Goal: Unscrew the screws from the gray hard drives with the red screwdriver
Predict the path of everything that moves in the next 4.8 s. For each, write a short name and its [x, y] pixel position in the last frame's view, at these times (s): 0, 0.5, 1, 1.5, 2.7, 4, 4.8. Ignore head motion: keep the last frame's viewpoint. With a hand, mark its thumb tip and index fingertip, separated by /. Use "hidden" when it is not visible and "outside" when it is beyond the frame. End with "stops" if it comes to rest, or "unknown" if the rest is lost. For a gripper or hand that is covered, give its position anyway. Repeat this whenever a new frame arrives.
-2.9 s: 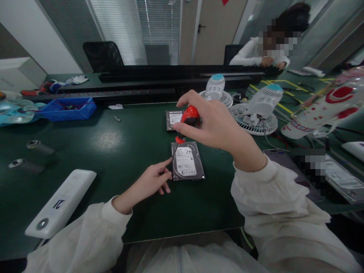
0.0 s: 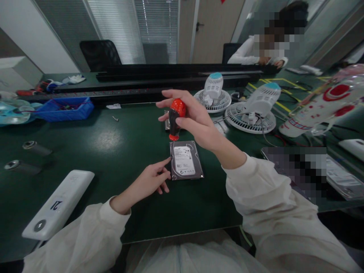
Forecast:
right hand: [174, 119]/[162, 98] [172, 120]/[164, 103] [168, 120]/[166, 100] [167, 120]/[170, 97] [169, 117]/[172, 100] [172, 118]/[163, 101] [170, 115]/[178, 114]

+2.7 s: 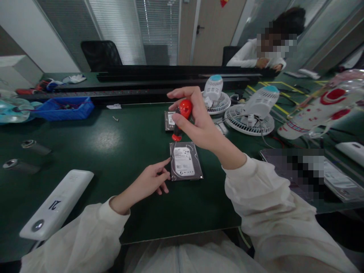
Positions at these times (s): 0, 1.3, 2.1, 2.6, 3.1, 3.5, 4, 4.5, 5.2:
right hand: [170, 118]/[173, 101] [173, 119]/[164, 102] [171, 116]/[179, 115] [173, 123]/[177, 115] [173, 133]/[169, 108] [175, 129]/[177, 112] [178, 123]/[174, 110] [182, 127]/[177, 111] [176, 127]/[178, 110]

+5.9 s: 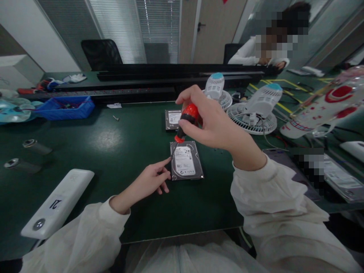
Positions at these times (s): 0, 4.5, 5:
right hand: [179, 124]/[178, 106] [183, 126]/[187, 107] [183, 129]/[185, 111]

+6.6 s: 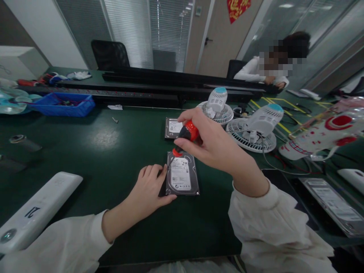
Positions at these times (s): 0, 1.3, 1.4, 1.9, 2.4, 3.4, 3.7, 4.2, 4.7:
red and black screwdriver: [180, 146] [179, 146] [179, 146] [185, 144] [259, 158] [254, 175] [241, 172] stops
left hand: [173, 193]/[168, 170] [171, 192]/[166, 169] [171, 192]/[166, 168] [171, 192]/[166, 167] [171, 192]/[167, 167] [171, 192]/[167, 168] [171, 193]/[167, 168] [165, 196]/[160, 168] [153, 165]/[162, 159]
right hand: [176, 143]/[178, 124] [175, 141]/[177, 122] [176, 141]/[179, 126] [180, 134]/[191, 124] [268, 166]/[291, 160] [261, 183]/[275, 183] [246, 185]/[248, 179] [237, 188]/[238, 180] [208, 172]/[202, 166]

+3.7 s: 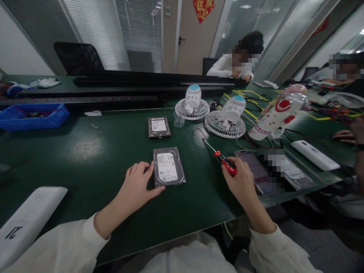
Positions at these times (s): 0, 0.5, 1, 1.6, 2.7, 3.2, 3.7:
gray hard drive with white label: [169, 167] [169, 167] [169, 167] [168, 166] [129, 139] [131, 129] [131, 128]
left hand: [161, 186]/[154, 164] [155, 189]/[148, 165] [139, 162]/[149, 157] [146, 165]/[150, 158] [106, 128]/[114, 133] [106, 116]/[116, 124] [105, 116]/[115, 122]
right hand: [223, 166]/[224, 161] [214, 169]/[216, 163] [189, 161]/[185, 156] [180, 165]/[179, 156] [136, 126]/[135, 126] unknown

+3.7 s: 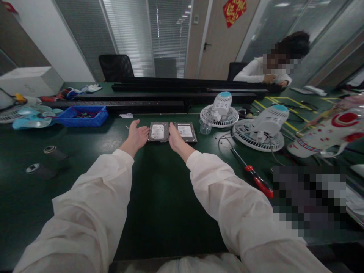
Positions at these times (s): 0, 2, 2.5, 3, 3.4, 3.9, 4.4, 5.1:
dark gray hard drive with circled number: [348, 199] [341, 193] [345, 176] [198, 173] [197, 179] [195, 186] [197, 190] [196, 189]
left hand: [140, 120]/[145, 126] [236, 188]/[246, 196] [218, 174]/[225, 173] [198, 183]/[198, 174] [193, 180]/[195, 176] [189, 181]/[188, 182] [191, 181]/[191, 184] [182, 182]/[187, 185]

